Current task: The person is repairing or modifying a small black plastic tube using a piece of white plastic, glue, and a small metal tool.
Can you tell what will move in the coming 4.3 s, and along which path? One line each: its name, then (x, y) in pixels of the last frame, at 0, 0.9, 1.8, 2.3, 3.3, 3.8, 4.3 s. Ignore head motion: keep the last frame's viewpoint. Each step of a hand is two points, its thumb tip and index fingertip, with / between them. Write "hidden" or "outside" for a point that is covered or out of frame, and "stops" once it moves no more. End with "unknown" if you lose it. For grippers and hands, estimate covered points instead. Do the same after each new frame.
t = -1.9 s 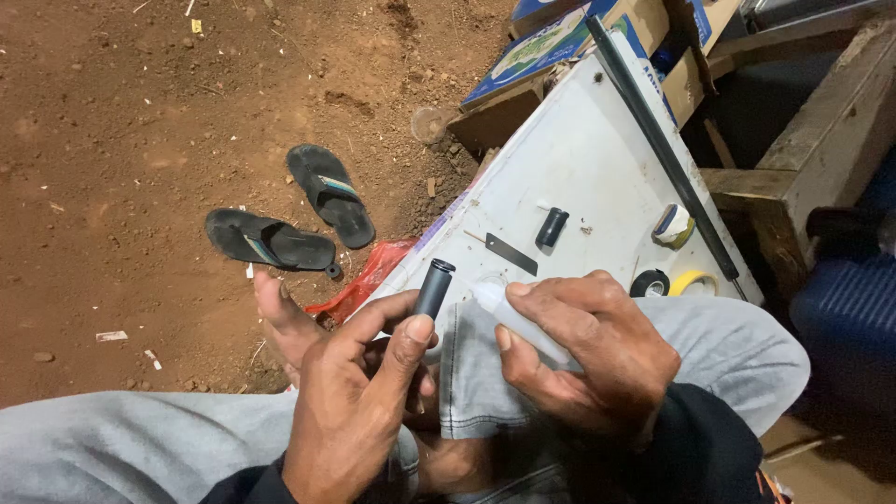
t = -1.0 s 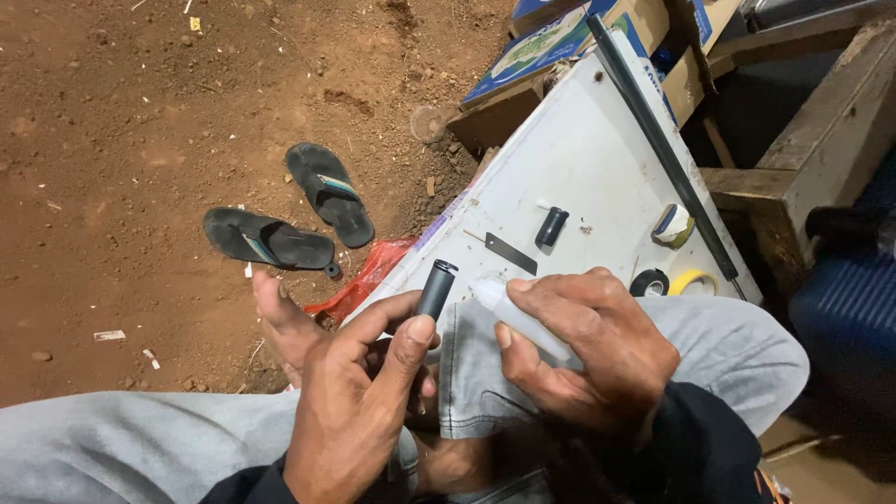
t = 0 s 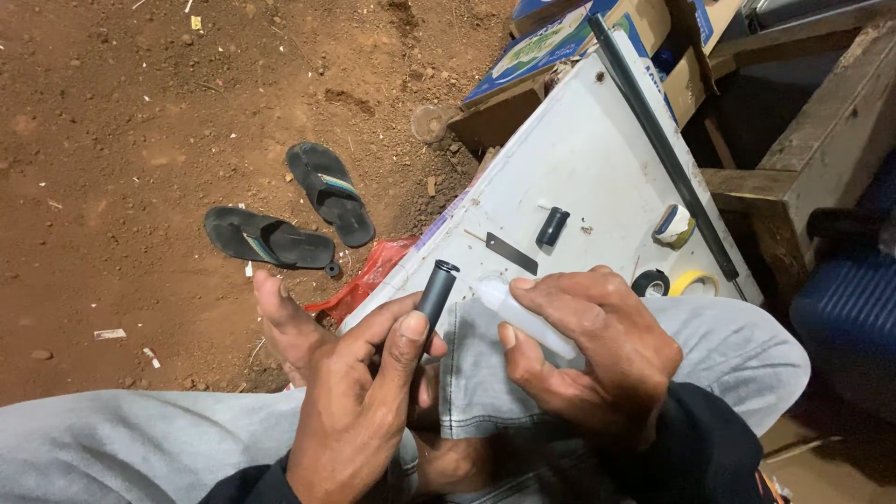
left hand: (422, 324)/(443, 308) (423, 322)/(439, 306) (426, 327)/(440, 311) (439, 332)/(441, 311) (425, 325)/(444, 308) (425, 323)/(445, 306) (432, 327)/(440, 305)

